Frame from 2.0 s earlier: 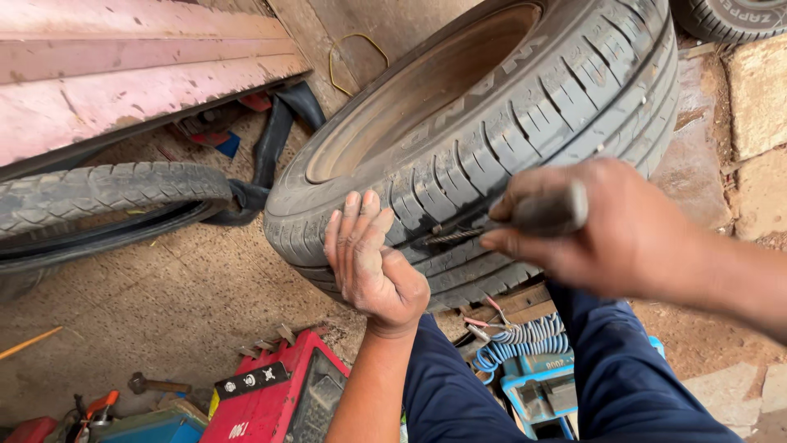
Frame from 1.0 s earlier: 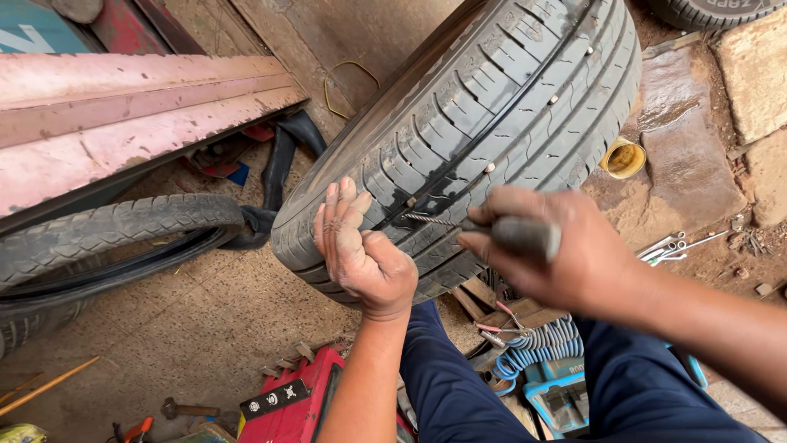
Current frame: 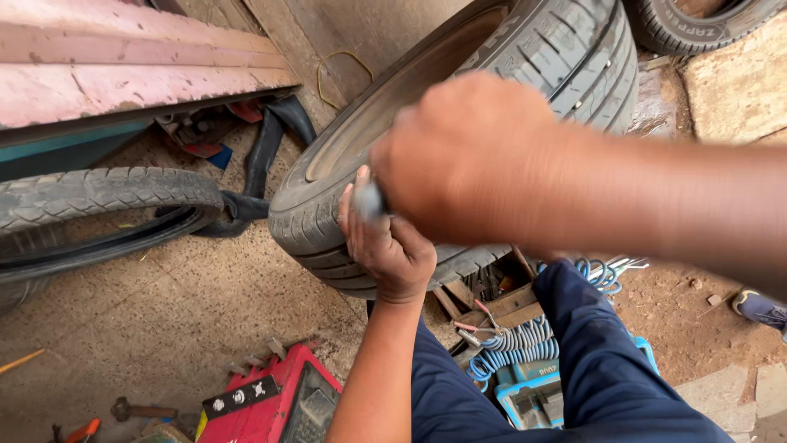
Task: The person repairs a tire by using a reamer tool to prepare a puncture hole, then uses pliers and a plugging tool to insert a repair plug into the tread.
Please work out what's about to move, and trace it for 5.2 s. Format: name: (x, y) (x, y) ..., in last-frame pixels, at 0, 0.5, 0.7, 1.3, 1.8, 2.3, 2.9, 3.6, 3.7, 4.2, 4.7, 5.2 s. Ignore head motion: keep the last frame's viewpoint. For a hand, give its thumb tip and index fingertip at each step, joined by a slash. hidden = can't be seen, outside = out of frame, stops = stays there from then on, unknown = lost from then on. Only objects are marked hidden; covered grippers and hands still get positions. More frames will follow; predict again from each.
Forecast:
car tire on steel rim: (449, 129) (452, 133) (457, 128) (427, 129) (441, 125) (447, 122) (436, 131) (431, 135) (421, 133) (402, 136) (392, 139) (405, 138)
gray T-handle reamer: (371, 199) (461, 118) (446, 204) (437, 147) (445, 123) (456, 193) (531, 219) (500, 262) (487, 255) (471, 126) (444, 139) (463, 131)
left hand: (410, 209)/(384, 182) (386, 212)/(389, 178) (392, 216)/(394, 185) (391, 225)/(394, 192) (389, 220)/(393, 190) (390, 224)/(394, 193) (397, 220)/(401, 190) (395, 217)/(403, 186) (396, 214)/(402, 185) (394, 221)/(396, 190) (389, 219)/(394, 187) (384, 223)/(390, 193)
right hand: (423, 194)/(438, 194) (460, 171)/(481, 151) (486, 209)/(495, 198) (444, 191)/(478, 153) (444, 176)/(471, 153) (476, 212)/(494, 194) (508, 248)/(513, 216) (495, 261)/(497, 237) (477, 248)/(490, 234) (460, 173)/(479, 160) (439, 175)/(463, 149) (443, 184)/(461, 164)

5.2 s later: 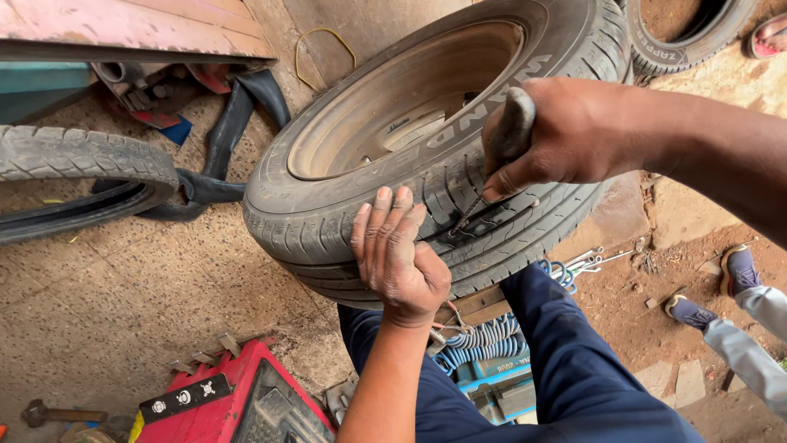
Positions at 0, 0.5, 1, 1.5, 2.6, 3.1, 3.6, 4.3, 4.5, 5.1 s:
car tire on steel rim: (439, 148) (449, 144) (466, 139) (496, 146) (505, 156) (488, 164) (495, 178) (511, 168) (513, 168) (460, 159)
gray T-handle reamer: (504, 148) (515, 142) (553, 179) (573, 220) (627, 234) (585, 146) (641, 189) (569, 253) (563, 261) (491, 234)
left hand: (409, 237)/(418, 205) (408, 234)/(419, 205) (409, 234)/(417, 201) (411, 226)/(417, 195) (411, 212)/(418, 178) (416, 213)/(421, 179) (408, 217)/(413, 176) (407, 201)/(395, 178) (406, 205)/(394, 179) (405, 196)/(393, 166)
right hand: (481, 201)/(496, 180) (497, 196)/(495, 180) (523, 222)/(527, 204) (534, 243)/(545, 218) (572, 240)/(584, 213) (537, 179)/(548, 176) (565, 199)/(567, 192) (535, 252)/(547, 231) (534, 263)/(545, 240) (520, 232)/(511, 208)

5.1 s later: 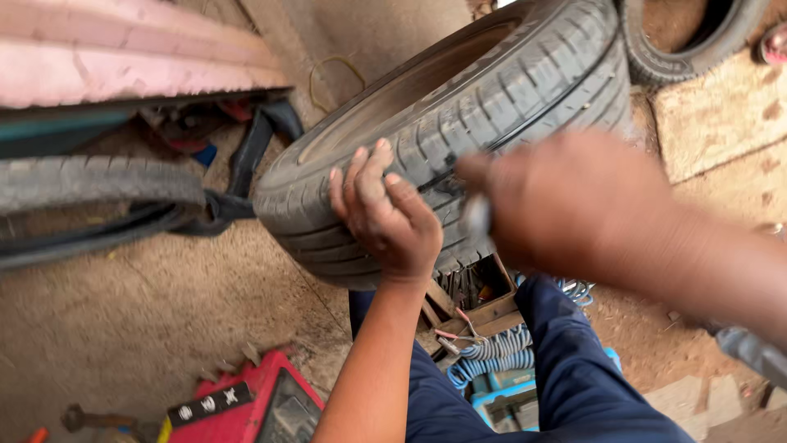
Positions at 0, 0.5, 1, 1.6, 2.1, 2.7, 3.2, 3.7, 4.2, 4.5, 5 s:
car tire on steel rim: (443, 141) (429, 148) (429, 133) (438, 110) (424, 119) (451, 127) (467, 130) (492, 133) (527, 161) (474, 179) (496, 151)
gray T-handle reamer: (475, 212) (457, 102) (488, 78) (337, 60) (429, 33) (513, 9) (578, 42) (680, 60) (607, 217) (598, 236) (640, 204)
left hand: (392, 177)/(381, 151) (387, 182)/(379, 155) (388, 187)/(383, 158) (424, 191)/(391, 164) (400, 204)/(399, 177) (396, 203)/(395, 174) (395, 205)/(394, 173) (398, 202)/(394, 169) (391, 202)/(377, 173) (417, 201)/(381, 177) (521, 214)/(502, 193)
right hand: (500, 206)/(494, 188) (479, 155)/(499, 144) (493, 161)/(504, 158) (418, 181)/(429, 174) (477, 166)/(498, 144) (490, 173)/(487, 159) (516, 187)/(514, 168) (532, 206)/(528, 177) (645, 238)/(651, 224) (548, 265)/(549, 247) (506, 261)/(504, 257)

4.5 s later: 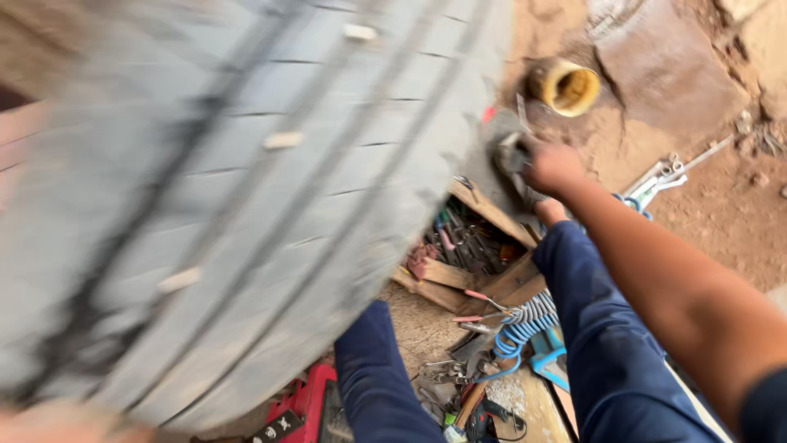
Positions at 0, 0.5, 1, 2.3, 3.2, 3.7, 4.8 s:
car tire on steel rim: (252, 197) (227, 164) (264, 176) (214, 243) (183, 269) (171, 276) (162, 285)
gray T-handle reamer: (514, 150) (536, 94) (536, 94) hidden hidden hidden hidden
green-handled pliers: hidden hidden hidden (342, 257) (282, 234) (272, 200) (272, 222)
left hand: (80, 337)/(51, 310) (337, 211)/(307, 190) (332, 199)/(310, 178) (163, 271)/(104, 260) (162, 253)/(109, 236) (166, 243)/(108, 227) (177, 255)/(118, 238)
right hand: (524, 168)/(522, 143) (467, 187)/(465, 183) (464, 256)/(462, 244) (400, 302)/(378, 264) (312, 259)/(385, 239) (322, 205)/(380, 214) (318, 247)/(345, 229)

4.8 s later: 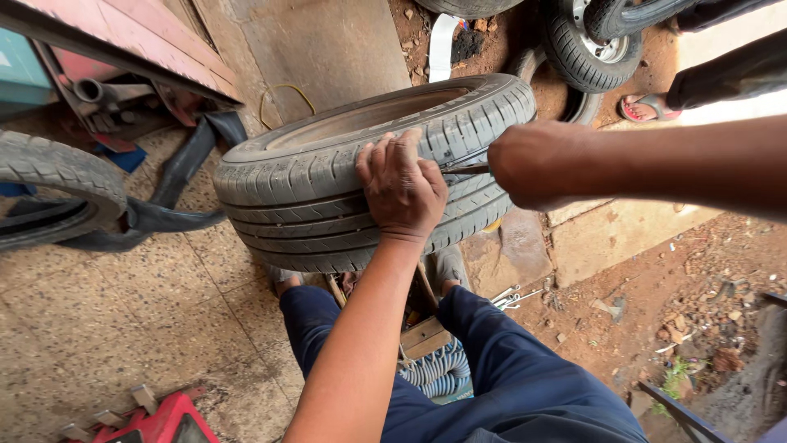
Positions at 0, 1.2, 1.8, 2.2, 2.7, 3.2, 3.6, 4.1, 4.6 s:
car tire on steel rim: (373, 170) (393, 167) (397, 163) (396, 164) (382, 163) (361, 155) (371, 149) (369, 144) (380, 147)
green-handled pliers: (482, 169) (501, 181) (500, 179) (499, 178) (485, 169) (492, 167) (499, 169) (493, 160) (498, 160)
left hand: (417, 156)/(416, 126) (419, 169)/(420, 141) (417, 168)/(420, 143) (418, 168)/(422, 141) (422, 167)/(424, 142) (425, 168)/(421, 141) (432, 170)/(428, 138) (434, 179)/(430, 151) (426, 178)/(428, 152)
right hand: (520, 181)/(528, 183) (535, 194)/(537, 187) (546, 191)/(539, 190) (541, 193)/(534, 187) (521, 190)/(527, 177) (540, 184)/(516, 168) (531, 184)/(511, 180) (510, 165)/(528, 150) (536, 171)/(529, 148)

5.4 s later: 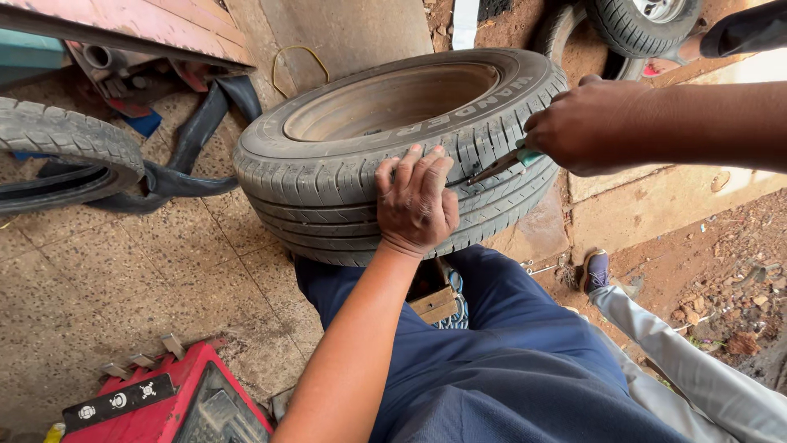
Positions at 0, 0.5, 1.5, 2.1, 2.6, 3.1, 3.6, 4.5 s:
car tire on steel rim: (400, 154) (396, 155) (392, 170) (400, 172) (388, 177) (383, 179) (376, 177) (375, 174)
green-handled pliers: (516, 156) (517, 167) (491, 197) (474, 212) (473, 213) (471, 209) (473, 205) (479, 207)
left hand: (444, 186)/(446, 157) (439, 186)/(443, 159) (417, 171)/(408, 138) (397, 155)/(389, 144) (398, 156)/(390, 146) (405, 155)/(393, 145) (401, 159)/(386, 148) (402, 161)/(386, 151)
right hand: (550, 146)/(545, 145) (556, 160)/(546, 161) (523, 198)/(524, 197) (497, 211)/(499, 209) (514, 234)/(509, 222) (492, 229)/(506, 215) (497, 210)/(502, 209) (515, 213)/(508, 215)

